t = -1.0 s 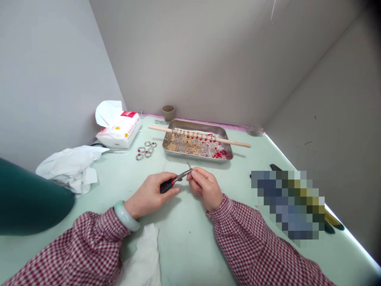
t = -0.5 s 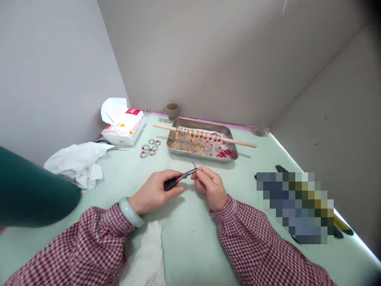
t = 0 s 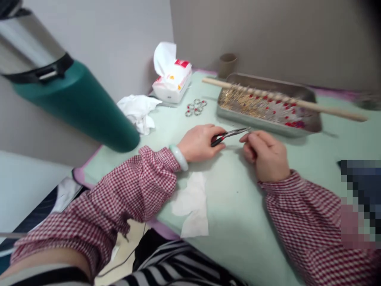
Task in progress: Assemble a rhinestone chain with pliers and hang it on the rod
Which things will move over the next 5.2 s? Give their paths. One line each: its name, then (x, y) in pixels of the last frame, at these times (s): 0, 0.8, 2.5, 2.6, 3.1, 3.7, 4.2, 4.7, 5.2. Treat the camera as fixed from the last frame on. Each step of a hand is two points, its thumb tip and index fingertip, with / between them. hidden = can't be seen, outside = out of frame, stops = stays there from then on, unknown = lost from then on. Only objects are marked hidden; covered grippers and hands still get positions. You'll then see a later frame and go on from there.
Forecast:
small black-handled needle-nose pliers: (226, 136) (230, 129) (207, 154) (207, 154) (207, 154) (216, 153) (208, 146) (212, 134) (218, 153)
short rhinestone chain: (249, 132) (246, 132) (232, 146) (232, 146) (232, 146) (232, 146) (234, 136) (249, 133) (254, 131)
right hand: (249, 136)/(242, 141) (239, 142)/(234, 141) unknown

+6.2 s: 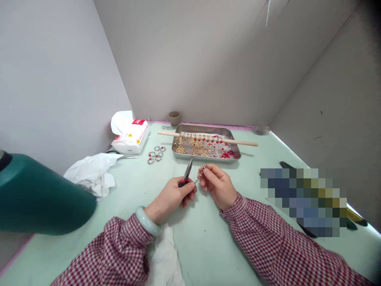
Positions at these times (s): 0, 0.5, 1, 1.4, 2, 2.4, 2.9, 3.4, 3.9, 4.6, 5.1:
short rhinestone chain: (199, 176) (199, 177) (199, 175) (198, 177) (197, 179) (196, 177) (198, 176) (199, 176) (201, 173) (200, 177) (210, 168)
left hand: (197, 183)/(194, 194) (198, 182)/(194, 195) (197, 181)/(195, 193) (194, 182)/(192, 193) (198, 185)/(192, 198) (197, 181)/(195, 193) (196, 181)/(194, 194) (193, 186)/(193, 190) (193, 186)/(193, 191) (191, 185)/(189, 193) (189, 184)/(186, 194)
right hand: (204, 169)/(200, 170) (203, 171)/(200, 172) (201, 174)/(195, 173) (205, 169)/(200, 171) (200, 174)/(195, 180) (198, 176)/(194, 179) (201, 174)/(196, 176) (204, 171)/(200, 172) (201, 174)/(197, 175) (194, 180)/(196, 183) (207, 168)/(206, 170)

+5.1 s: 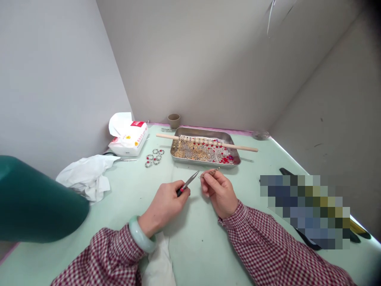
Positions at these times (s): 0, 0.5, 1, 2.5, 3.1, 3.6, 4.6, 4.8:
small black-handled needle-nose pliers: (185, 185) (187, 188) (185, 187) (184, 185) (187, 187) (185, 188) (187, 191) (189, 194)
short rhinestone chain: (209, 172) (210, 173) (211, 173) (204, 182) (206, 179) (208, 182) (208, 170) (204, 172)
left hand: (188, 190)/(184, 201) (185, 191)/(181, 197) (183, 190)/(179, 196) (186, 188)/(179, 194) (188, 195)/(182, 194) (186, 193)/(180, 195) (182, 195)/(179, 196) (186, 196)/(183, 198)
right hand: (206, 174)/(205, 175) (206, 175)/(204, 174) (207, 174)/(205, 173) (201, 185)/(199, 178) (205, 182)/(201, 175) (203, 181)/(200, 179) (203, 175)/(204, 182) (202, 176)/(200, 183)

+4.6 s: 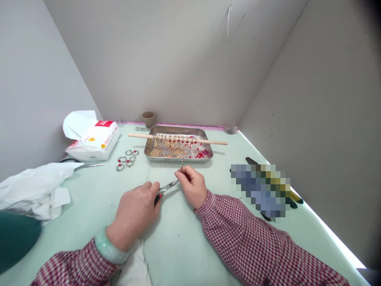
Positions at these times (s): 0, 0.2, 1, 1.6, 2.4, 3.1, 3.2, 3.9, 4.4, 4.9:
small black-handled needle-nose pliers: (163, 190) (165, 193) (167, 192) (169, 194) (159, 184) (158, 184) (159, 185) (160, 186) (156, 183) (155, 181)
short rhinestone chain: (182, 167) (178, 169) (181, 173) (179, 175) (180, 172) (172, 179) (173, 180) (173, 185) (173, 177) (172, 177)
left hand: (158, 195)/(155, 197) (161, 196)/(159, 198) (165, 195)/(163, 197) (172, 201)/(166, 203) (167, 188)/(167, 192) (167, 189)/(163, 197) (168, 190)/(163, 199) (169, 193)/(161, 202) (167, 188)/(162, 197) (163, 186)/(159, 191)
right hand: (177, 173)/(179, 179) (176, 173)/(175, 180) (178, 172)/(181, 182) (179, 173)/(180, 187) (179, 171)/(174, 175) (172, 177)/(167, 183) (172, 176)/(167, 183) (178, 173)/(174, 180) (171, 180)/(167, 185) (172, 183)/(171, 187)

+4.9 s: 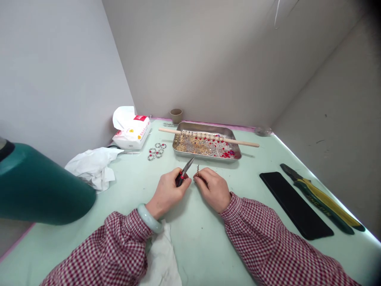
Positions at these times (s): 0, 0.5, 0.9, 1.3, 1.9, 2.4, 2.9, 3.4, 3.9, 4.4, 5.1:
small black-handled needle-nose pliers: (183, 172) (175, 166) (169, 162) (169, 162) (162, 159) (163, 159) (153, 156) (156, 157) (175, 163) (176, 164) (142, 157)
short rhinestone chain: (197, 172) (191, 169) (188, 162) (180, 175) (176, 177) (196, 172) (197, 173) stops
left hand: (190, 178)/(186, 182) (184, 170)/(181, 174) (179, 165)/(175, 170) (178, 165)/(176, 170) (172, 161)/(170, 165) (172, 163)/(170, 165) (163, 159)/(161, 159) (165, 161)/(164, 160) (178, 167)/(180, 166) (179, 168)/(180, 168) (154, 157)/(154, 156)
right hand: (197, 177)/(196, 181) (195, 179)/(193, 176) (182, 194)/(187, 166) (184, 197)/(182, 171) (177, 202)/(181, 168) (186, 188)/(195, 173) (173, 188)/(188, 142) (168, 208)/(172, 179) (171, 208)/(172, 179) unknown

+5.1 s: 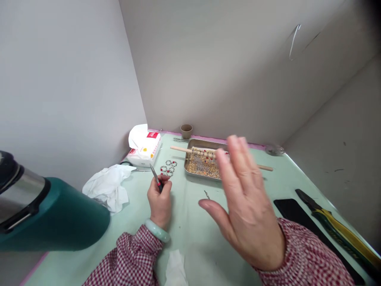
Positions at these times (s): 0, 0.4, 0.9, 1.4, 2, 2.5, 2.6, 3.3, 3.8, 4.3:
small black-handled needle-nose pliers: (157, 180) (162, 179) (183, 186) (182, 186) (181, 185) (173, 180) (178, 183) (189, 192) stops
short rhinestone chain: (208, 196) (208, 196) (207, 197) (206, 197) (216, 192) (219, 193) (219, 193) (213, 191) (200, 205) (202, 204)
left hand: (169, 181)/(168, 179) (174, 182)/(172, 179) (187, 191)/(187, 191) (187, 192)/(186, 190) (187, 190)/(186, 189) (180, 185)/(179, 182) (184, 188)/(184, 186) (192, 196)/(193, 196) (198, 198)/(195, 201) (199, 199)/(196, 201)
right hand: (200, 202)/(210, 157) (175, 229)/(179, 196) (206, 204)/(205, 190) (212, 200)/(212, 204) (214, 196)/(216, 183) (185, 231)/(182, 205) (191, 224)/(185, 208) (218, 195)/(215, 198) (205, 208)/(203, 211) (205, 207)/(203, 200)

